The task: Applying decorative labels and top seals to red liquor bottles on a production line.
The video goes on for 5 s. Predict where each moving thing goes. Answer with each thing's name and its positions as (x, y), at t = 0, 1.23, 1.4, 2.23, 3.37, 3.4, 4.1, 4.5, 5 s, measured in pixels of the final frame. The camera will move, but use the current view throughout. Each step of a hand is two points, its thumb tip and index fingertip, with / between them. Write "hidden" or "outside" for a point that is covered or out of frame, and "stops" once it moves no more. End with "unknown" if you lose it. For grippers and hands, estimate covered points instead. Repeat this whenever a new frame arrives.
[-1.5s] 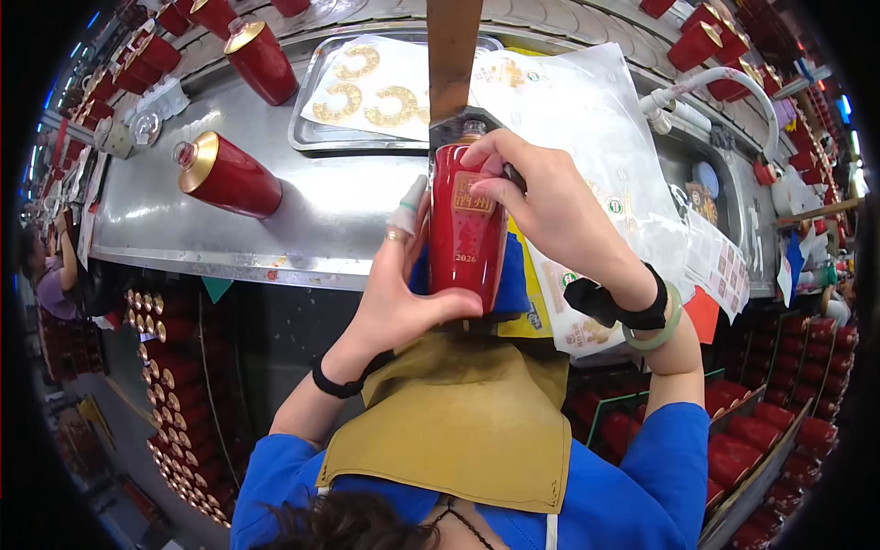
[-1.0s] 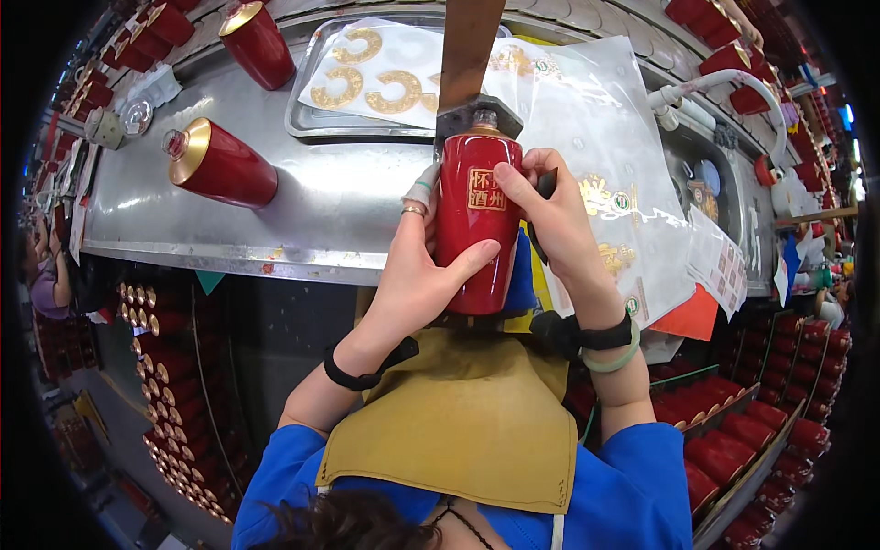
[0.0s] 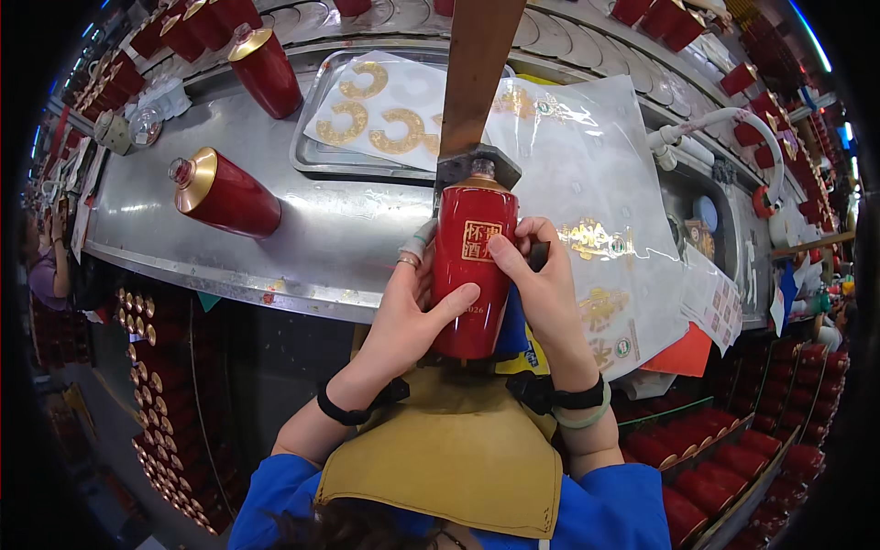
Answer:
small dark scraper: (538, 256) (496, 352) (492, 353) (517, 333) (535, 259) (536, 260) (469, 262) hidden hidden
left hand: (475, 288)/(436, 224) (477, 289)/(441, 220) (479, 290)/(441, 219) (473, 285)/(439, 219) (475, 285)/(439, 222) (475, 285)/(439, 222) (477, 286)/(439, 220) (423, 241)/(437, 215) (345, 231)/(391, 206)
right hand: (491, 238)/(512, 235) (493, 335)/(496, 308) (493, 334)/(495, 311) (514, 315)/(509, 296) (493, 248)/(511, 252) (494, 248)/(511, 252) (490, 272)/(458, 234) (484, 319)/(476, 313) (475, 226)/(461, 210)

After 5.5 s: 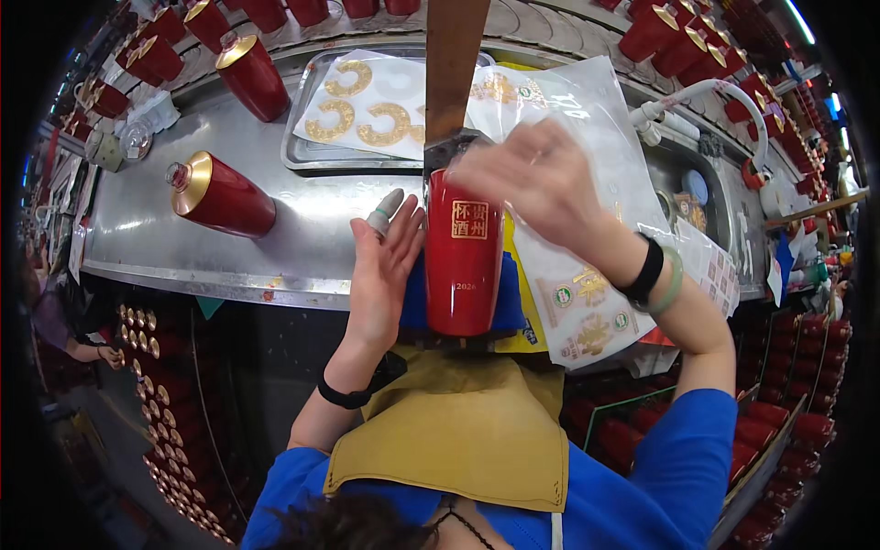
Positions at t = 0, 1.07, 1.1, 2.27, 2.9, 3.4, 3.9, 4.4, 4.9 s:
red liquor bottle with gold square label: (463, 247) (461, 248) (459, 251) (809, 445) (816, 438) hidden hidden hidden hidden
red liquor bottle with gold top: (223, 195) (223, 195) (223, 195) hidden hidden (254, 214) (367, 244) (370, 234) (318, 185)
small dark scraper: hidden (490, 142) (490, 143) hidden hidden hidden hidden hidden (580, 206)
gold C-shaped decal: (418, 133) hidden hidden hidden hidden hidden (425, 86) (448, 27) (531, 171)
right hand: (471, 205)/(459, 185) (470, 149)/(485, 119) (464, 155)/(483, 125) unknown

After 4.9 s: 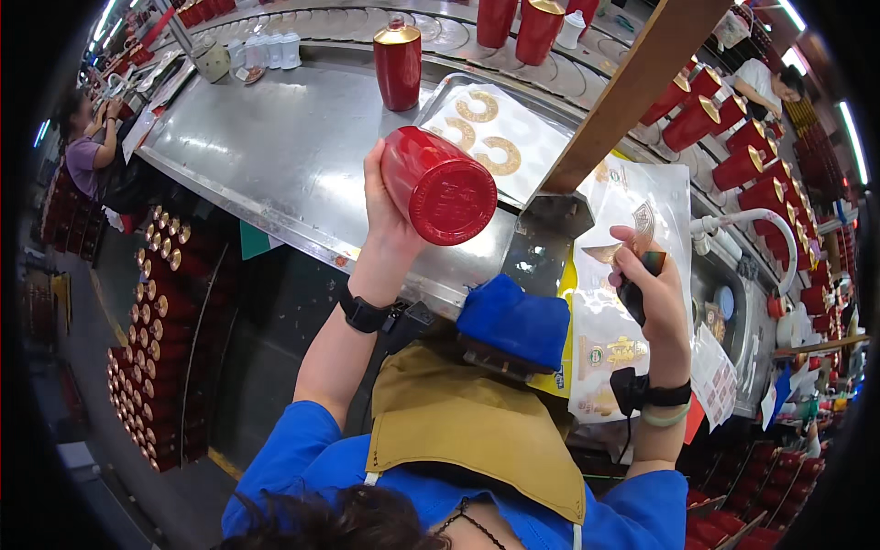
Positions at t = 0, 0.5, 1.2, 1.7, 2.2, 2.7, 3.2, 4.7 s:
red liquor bottle with gold top: (437, 186) (474, 223) (479, 226) stops
small dark scraper: (641, 282) (609, 285) (570, 266) (549, 267) (548, 258) stops
gold C-shaped decal: (626, 241) (599, 235) (525, 217) (498, 227) stops
left hand: (376, 141)/(433, 139) (497, 258)/(467, 180) (465, 268)/(435, 195) (456, 242)/(415, 183) (458, 236)/(423, 182) (455, 236)/(429, 182) unknown
right hand: (618, 249)/(609, 237) (573, 256)/(577, 233) (509, 257)/(507, 222) (504, 249)/(523, 221) (511, 239)/(523, 211) (513, 236)/(521, 209) (514, 233)/(526, 209) (505, 243)/(520, 216)

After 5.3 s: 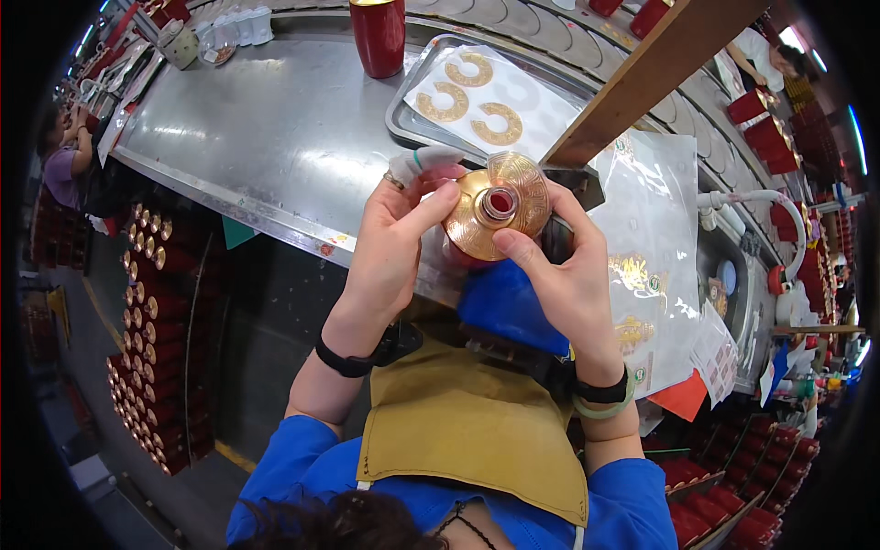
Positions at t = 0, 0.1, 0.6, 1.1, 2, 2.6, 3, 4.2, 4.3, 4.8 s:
small dark scraper: (557, 239) (556, 239) (563, 248) (571, 233) (572, 237) (588, 223) (574, 248) stops
left hand: (450, 191)/(452, 155) (458, 200)/(447, 164) (513, 247)/(476, 187) (510, 238)/(461, 172) (463, 201)/(461, 164) (505, 240)/(470, 173) (483, 216)/(481, 170) unknown
right hand: (497, 240)/(516, 186) (497, 236)/(517, 183) (518, 225)/(533, 198) (528, 210)/(538, 190) (523, 216)/(533, 202) (536, 209)/(542, 184) (515, 242)/(532, 193) (499, 250)/(521, 200) (500, 248)/(521, 199) (505, 245)/(526, 199)

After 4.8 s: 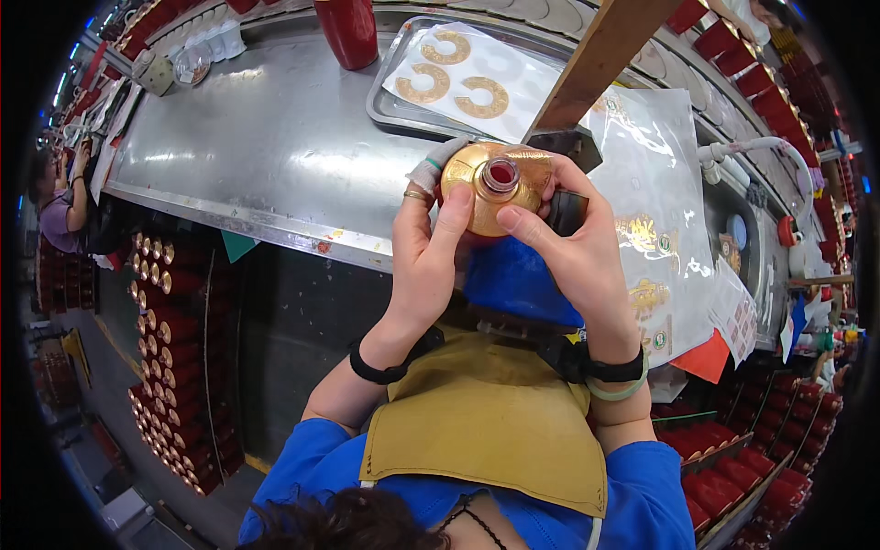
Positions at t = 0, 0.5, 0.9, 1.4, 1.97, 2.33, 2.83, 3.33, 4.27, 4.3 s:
red liquor bottle with gold top: (491, 191) (488, 188) (485, 182) (481, 194) stops
small dark scraper: (567, 212) (580, 210) (576, 208) (562, 188) (568, 201) (533, 202) (547, 205) (561, 208) stops
gold C-shaped decal: (507, 186) (507, 185) (506, 172) (495, 189) (475, 189) (475, 188) (474, 186) (479, 190) stops
left hand: (460, 187)/(463, 148) (519, 236)/(486, 174) (516, 208)/(475, 172) (495, 220)/(448, 160) (509, 220)/(454, 163) (500, 223)/(437, 165) (503, 226)/(434, 169) (444, 194)/(435, 147) (477, 206)/(457, 140) (477, 206)/(457, 140)
right hand: (500, 215)/(516, 166) (533, 184)/(522, 170) (525, 182)/(530, 165) (517, 174)/(508, 146) (513, 193)/(525, 153) (468, 217)/(502, 147) (463, 215)/(499, 143) (510, 192)/(507, 158) (493, 206)/(505, 156) (493, 207)/(506, 156)

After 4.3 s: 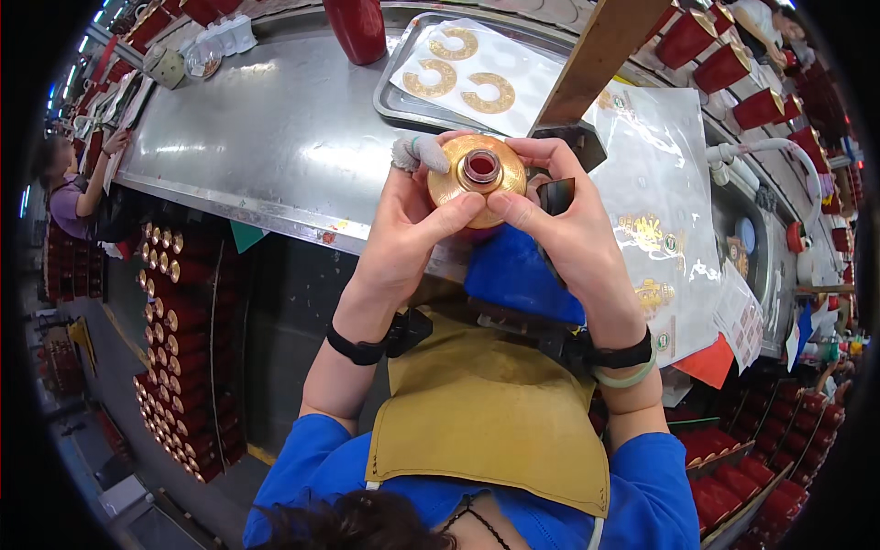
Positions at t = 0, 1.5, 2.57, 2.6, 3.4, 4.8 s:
small dark scraper: (555, 198) (560, 204) (552, 210) (550, 211) (549, 209) (494, 214)
left hand: (476, 198)/(458, 133) (495, 208)/(457, 132) (492, 230)/(442, 146) (484, 234)/(440, 149) (471, 212)/(434, 148) (518, 211)/(463, 140)
right hand: (492, 199)/(507, 149) (503, 198)/(506, 157) (505, 192)/(500, 154) (504, 193)/(499, 154) (496, 199)/(494, 153) (528, 245)/(504, 236)

